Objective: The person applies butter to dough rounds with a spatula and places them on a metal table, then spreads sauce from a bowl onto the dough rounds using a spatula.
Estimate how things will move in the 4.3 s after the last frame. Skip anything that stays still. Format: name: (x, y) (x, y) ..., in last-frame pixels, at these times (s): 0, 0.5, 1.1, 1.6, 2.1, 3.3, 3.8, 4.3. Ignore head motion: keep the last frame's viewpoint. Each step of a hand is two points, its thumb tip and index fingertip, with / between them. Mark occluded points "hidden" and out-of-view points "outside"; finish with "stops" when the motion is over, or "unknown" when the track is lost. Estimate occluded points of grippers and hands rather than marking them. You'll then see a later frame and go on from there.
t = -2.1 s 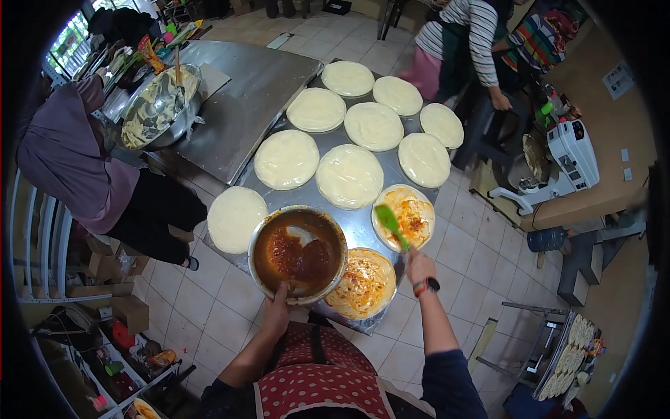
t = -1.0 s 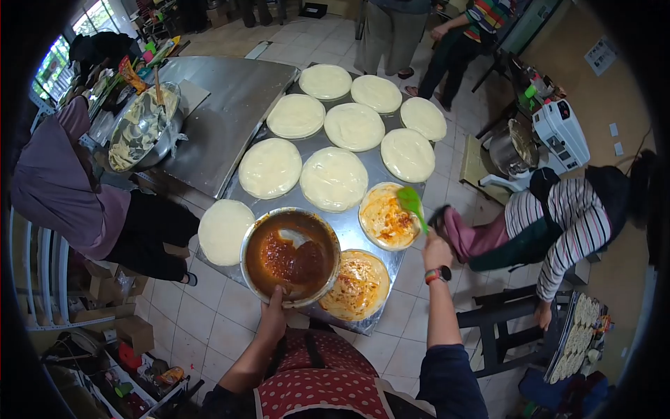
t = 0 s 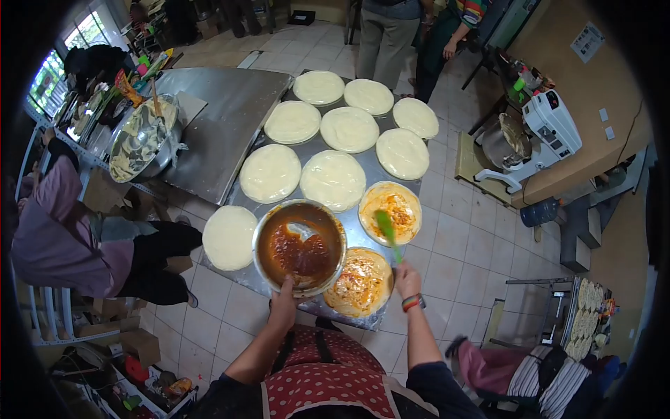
metal bowl of red sauce: (299, 248) (309, 239) (268, 242) (197, 238) (182, 235) (189, 182) (187, 179) (188, 176)
green spatula: (388, 234) (325, 253) (291, 290) (276, 272) (294, 252) (312, 263) (299, 285) (261, 259)
left hand: (287, 275)/(290, 270) (286, 254)/(269, 236) (244, 255)/(238, 242) (184, 259)/(188, 255) (173, 259)/(180, 254) (171, 200)/(181, 196) (167, 194)/(177, 188) (168, 190)/(178, 186)
right hand: (398, 266)/(397, 259) (354, 290)/(356, 278) (299, 312)/(288, 314) (289, 304)/(294, 295) (299, 288)/(305, 280) (295, 293)/(304, 290) (277, 311)/(286, 307) (257, 291)/(264, 287)

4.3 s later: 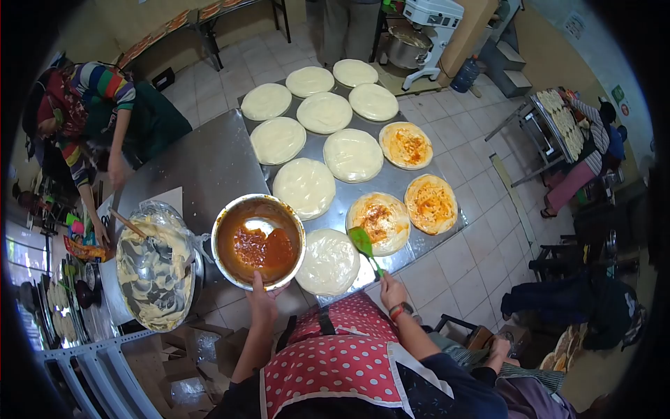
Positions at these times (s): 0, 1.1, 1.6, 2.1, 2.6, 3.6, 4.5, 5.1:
metal bowl of red sauce: (259, 242) (267, 235) (280, 234) (285, 227) (274, 240) (350, 244) (320, 251) (236, 251)
green spatula: (366, 250) (405, 247) (374, 218) (389, 266) (393, 250) (469, 223) (333, 284) (337, 261)
left hand: (255, 271)/(253, 263) (253, 261)/(258, 252) (270, 262)/(269, 254) (272, 252)/(276, 243) (259, 263)/(266, 255) (340, 270)/(338, 264) (298, 263)/(281, 237) (237, 278)/(233, 271)
right hand: (389, 273)/(388, 266) (405, 283)/(408, 273) (394, 247)/(396, 238) (393, 298)/(396, 292) (390, 290)/(394, 282) (466, 249)/(469, 244) (342, 309)/(332, 310) (362, 288)/(360, 279)

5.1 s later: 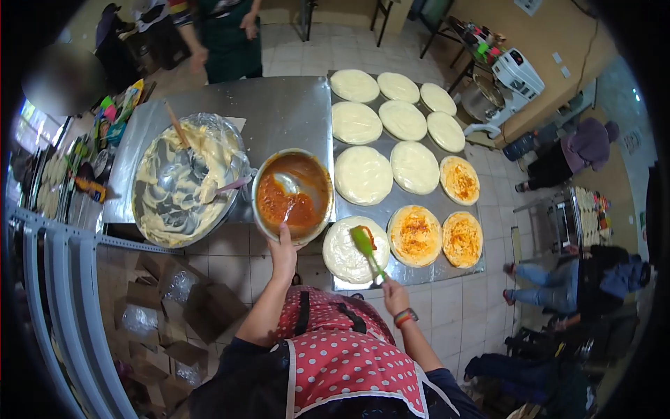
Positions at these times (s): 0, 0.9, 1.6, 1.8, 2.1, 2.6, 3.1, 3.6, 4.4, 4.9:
metal bowl of red sauce: (292, 197) (270, 276) (293, 218) (287, 214) (291, 216) (282, 229) (293, 233) (328, 234) (316, 234) (295, 220)
green spatula: (370, 252) (349, 262) (372, 256) (354, 282) (341, 276) (370, 247) (391, 260) (360, 277) (377, 291) (325, 290)
left hand: (282, 223)/(276, 216) (277, 305)/(269, 295) (284, 245)/(282, 236) (272, 238)/(273, 230) (273, 235)/(273, 229) (262, 249)/(264, 243) (280, 255)/(281, 250) (306, 249)/(296, 229) (295, 246)/(280, 226) (274, 237)/(274, 229)
right hand: (383, 287)/(383, 278) (384, 276)/(377, 266) (382, 290)/(383, 280) (368, 313)/(369, 304) (356, 312)/(359, 301) (373, 285)/(375, 274) (398, 291)/(400, 284) (370, 321)/(375, 311) (376, 321)/(366, 316) (339, 323)/(343, 313)

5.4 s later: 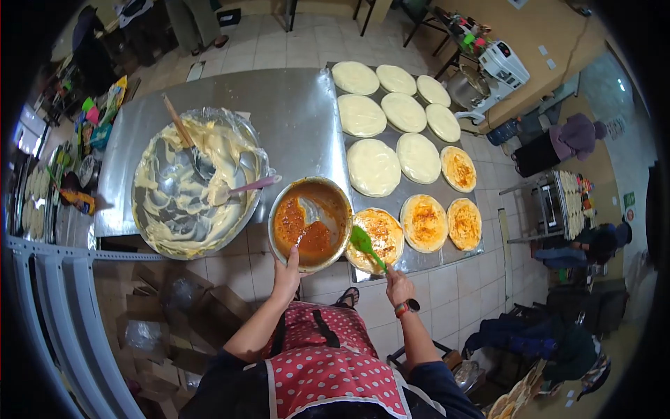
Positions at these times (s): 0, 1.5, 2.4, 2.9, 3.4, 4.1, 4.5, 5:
metal bowl of red sauce: (311, 224) (354, 206) (355, 228) (392, 234) (405, 228) (426, 223) (399, 232) (388, 237)
green spatula: (368, 248) (365, 276) (418, 220) (450, 258) (465, 232) (461, 232) (442, 266) (436, 239)
left hand: (294, 247)/(291, 240) (337, 225)/(333, 218) (346, 252)/(340, 245) (388, 258)/(378, 251) (400, 250)/(387, 243) (419, 241)/(398, 228) (396, 255)/(384, 249) (384, 262)/(374, 254)
right hand: (391, 275)/(390, 265) (377, 310)/(379, 300) (437, 242)/(435, 237) (457, 282)/(456, 277) (469, 256)/(467, 253) (470, 257)/(463, 255) (454, 287)/(453, 281) (443, 267)/(441, 262)

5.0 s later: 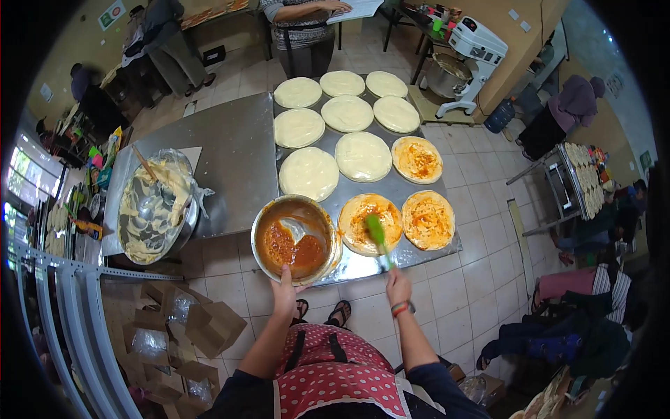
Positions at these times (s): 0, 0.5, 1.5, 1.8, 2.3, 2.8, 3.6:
metal bowl of red sauce: (293, 240) (281, 232) (287, 230) (296, 237) (328, 274) outside outside
green spatula: (380, 240) (355, 246) (403, 260) (398, 253) (378, 333) outside outside
left hand: (285, 264)/(284, 258) (265, 254)/(268, 249) (269, 251)/(274, 246) (274, 254)/(280, 248) (303, 287)/(308, 277) outside outside
right hand: (391, 271)/(391, 266) (372, 278)/(373, 273) (391, 293)/(397, 284) (392, 283)/(395, 279) (360, 363)/(357, 353) outside outside

